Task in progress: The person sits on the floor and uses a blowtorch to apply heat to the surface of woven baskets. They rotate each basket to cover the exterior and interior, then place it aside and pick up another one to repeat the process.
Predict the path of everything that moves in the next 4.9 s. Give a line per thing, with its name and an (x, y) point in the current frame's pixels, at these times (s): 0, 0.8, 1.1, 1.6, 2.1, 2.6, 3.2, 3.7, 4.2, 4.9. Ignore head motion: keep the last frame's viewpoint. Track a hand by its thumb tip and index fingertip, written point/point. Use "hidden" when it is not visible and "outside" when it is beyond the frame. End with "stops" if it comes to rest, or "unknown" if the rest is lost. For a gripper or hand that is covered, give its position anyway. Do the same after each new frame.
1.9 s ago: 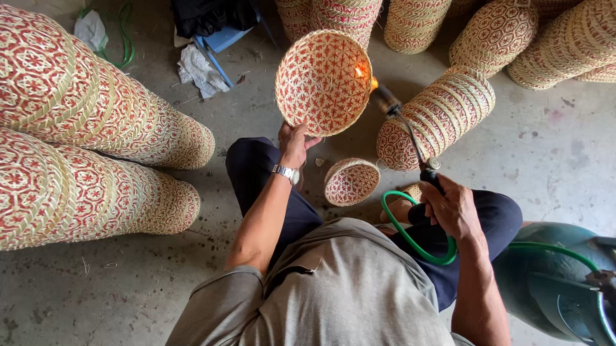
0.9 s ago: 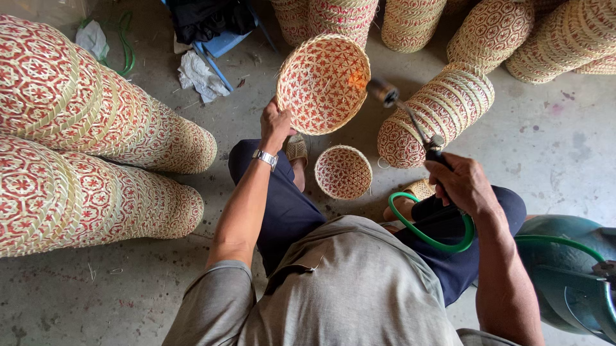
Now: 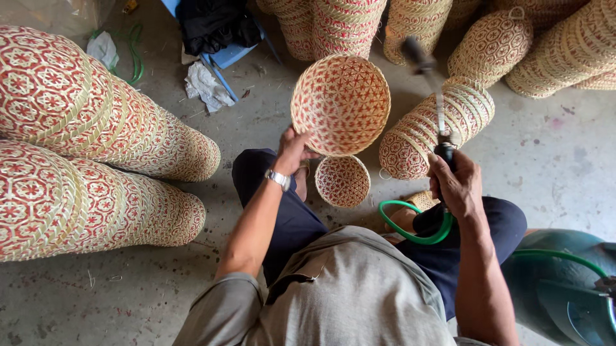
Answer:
red-patterned woven bowl basket: (341, 105) (382, 154) (374, 165) (351, 124) (331, 103) (317, 91) (314, 80) (320, 98) (312, 95) (316, 91)
blowtorch with green hose: (440, 113) (448, 101) (428, 104) (398, 136) (413, 131) (412, 135) (400, 149) (421, 131) (426, 132) (425, 145)
left hand: (310, 130)/(309, 123) (337, 137)/(324, 103) (336, 142)/(336, 135) (320, 143)/(316, 130) (304, 135)/(293, 116) (301, 132)/(296, 118) (302, 126)/(296, 122) (298, 135)/(294, 130) (269, 107)/(268, 103) (289, 52)/(299, 42)
right hand: (428, 158)/(431, 168) (427, 149)/(441, 149) (421, 150)/(434, 150) (416, 173)/(418, 182) (426, 170)/(428, 181) (426, 174)/(429, 184) (417, 187)/(420, 197) (434, 165)/(434, 181) (449, 173)/(442, 180) (451, 187)/(446, 202)

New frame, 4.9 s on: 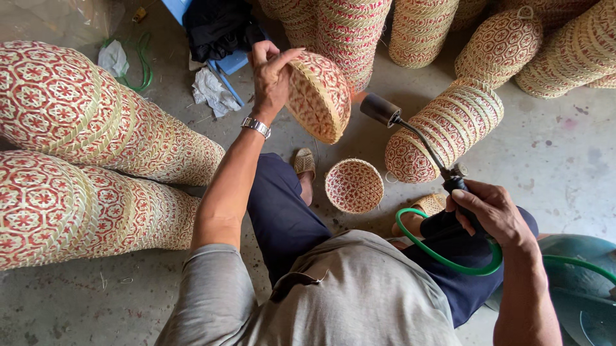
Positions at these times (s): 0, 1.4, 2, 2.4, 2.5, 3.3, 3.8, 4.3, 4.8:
red-patterned woven bowl basket: (318, 96) (324, 125) (309, 109) (305, 104) (306, 111) (313, 88) (307, 82) (314, 78) (310, 100)
blowtorch with green hose: (428, 149) (420, 153) (418, 155) (426, 143) (429, 140) (419, 147) (407, 147) (404, 134) (420, 145)
left hand: (289, 59)/(300, 49) (299, 111)/(301, 106) (259, 100)/(266, 96) (247, 102)/(255, 98) (251, 101)/(259, 97) (268, 112)/(277, 100) (272, 101)/(276, 94) (284, 103)/(294, 99) (267, 103)/(276, 104)
right hand: (456, 191)/(451, 207) (444, 191)/(444, 206) (448, 197)/(445, 211) (453, 188)/(449, 202) (456, 185)/(454, 200) (445, 191)/(443, 204) (432, 190)/(430, 203) (426, 176)/(427, 191) (446, 184)/(448, 201)

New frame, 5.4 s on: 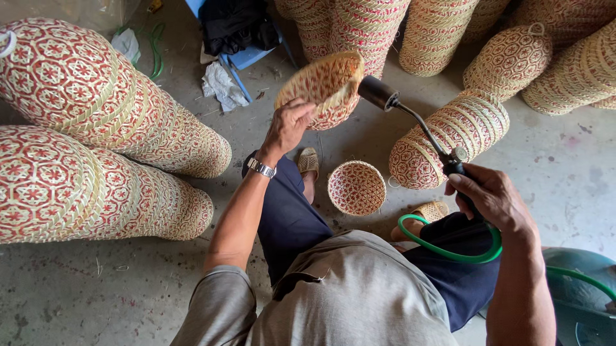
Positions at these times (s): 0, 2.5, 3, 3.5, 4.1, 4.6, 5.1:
red-patterned woven bowl basket: (321, 89) outside (6, 204) hidden hidden hidden hidden
red-patterned woven bowl basket: (356, 187) (356, 187) (356, 187) (356, 187) (356, 187) (345, 188) (348, 212)
blowtorch with green hose: (428, 133) hidden hidden hidden (498, 159) (480, 151) (478, 142)
left hand: (315, 113)/(315, 109) (1, 214)/outside outside (293, 168)/(281, 144) (344, 198)/(326, 193) (343, 177)/(327, 164) (335, 197)/(331, 186)

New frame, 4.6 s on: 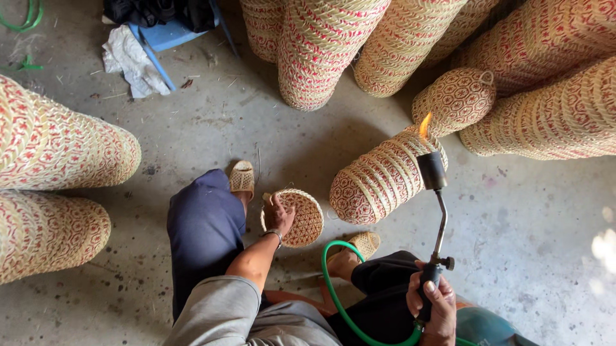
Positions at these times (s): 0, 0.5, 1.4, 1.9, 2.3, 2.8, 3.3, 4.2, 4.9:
red-patterned woven bowl basket: (294, 217) (293, 240) (199, 167) (171, 211) (195, 221) (184, 192) (190, 159) (226, 180) (261, 203)
blowtorch with green hose: (442, 229) (440, 217) (440, 215) (444, 216) (453, 217) (455, 229) (375, 251) (365, 243) (362, 234)
left hand: (293, 204)/(277, 187) (281, 222)/(278, 207) (185, 211)/(168, 188) (178, 232)/(164, 211) (178, 214)/(168, 196) (155, 196)/(144, 182) (172, 199)/(148, 179) (182, 203)/(150, 176) (212, 204)/(191, 173)
right hand: (430, 284)/(420, 265) (429, 271)/(421, 252) (432, 260)/(422, 245) (435, 261)/(424, 248) (442, 265)/(433, 253) (444, 274)/(434, 261) (394, 307)/(392, 310) (375, 297)/(374, 299) (372, 293)/(373, 295)

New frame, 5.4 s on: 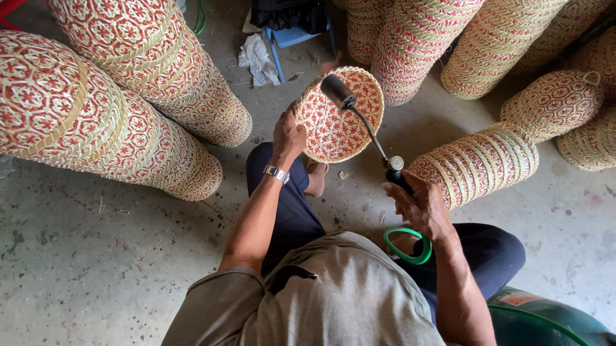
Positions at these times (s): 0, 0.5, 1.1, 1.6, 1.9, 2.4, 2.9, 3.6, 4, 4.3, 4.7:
red-patterned woven bowl basket: (338, 114) (328, 109) (352, 116) (387, 152) (385, 167) (375, 138) (349, 127) (362, 133) (351, 124) (348, 116) (341, 113)
blowtorch with green hose: (372, 135) (382, 140) (451, 125) (461, 114) (446, 112) (517, 114) (444, 153) (401, 145) (415, 145) (422, 140) (428, 141)
left hand: (298, 125)/(292, 99) (289, 124)/(284, 92) (331, 154)/(329, 147) (324, 138)/(326, 124) (337, 141)/(348, 130) (315, 139)/(329, 127) (307, 148)/(314, 136) (331, 156)/(327, 140) (323, 152)/(310, 132) (319, 149)/(310, 127) (307, 140)/(301, 116)
right hand: (394, 183)/(397, 191) (401, 188)/(402, 199) (421, 168)/(426, 176) (434, 159)/(443, 166) (440, 155)/(446, 164) (495, 159)/(486, 168) (447, 207)/(441, 210) (403, 188)/(408, 191) (417, 187)/(421, 200) (429, 179)/(431, 196) (439, 179)/(440, 199)

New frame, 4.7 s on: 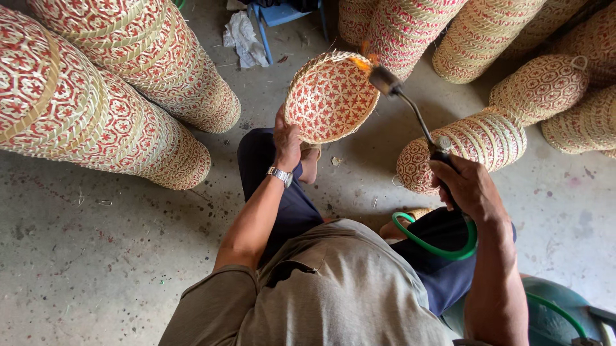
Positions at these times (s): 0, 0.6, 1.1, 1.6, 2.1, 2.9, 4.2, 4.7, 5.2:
red-patterned woven bowl basket: (332, 97) (324, 78) (319, 64) (316, 61) (326, 61) (335, 79) (342, 97) (336, 96) (325, 101)
blowtorch with green hose: (423, 125) (418, 132) (414, 138) (408, 152) (430, 152) (446, 153) (415, 143) (438, 133) (439, 134)
left hand: (297, 126)/(290, 101) (295, 120)/(285, 96) (299, 113)/(284, 91) (295, 102)/(289, 94) (283, 85)/(282, 82) (307, 30)/(319, 21) (323, 81)/(326, 67) (314, 83)/(319, 77) (296, 78)/(304, 72)
right hand: (434, 164)/(435, 184) (427, 174)/(427, 192) (418, 181)/(418, 199) (422, 188)/(421, 204) (451, 188)/(440, 196) (466, 197)/(455, 208) (437, 182)/(435, 201) (454, 172)/(453, 192) (466, 177)/(464, 196)

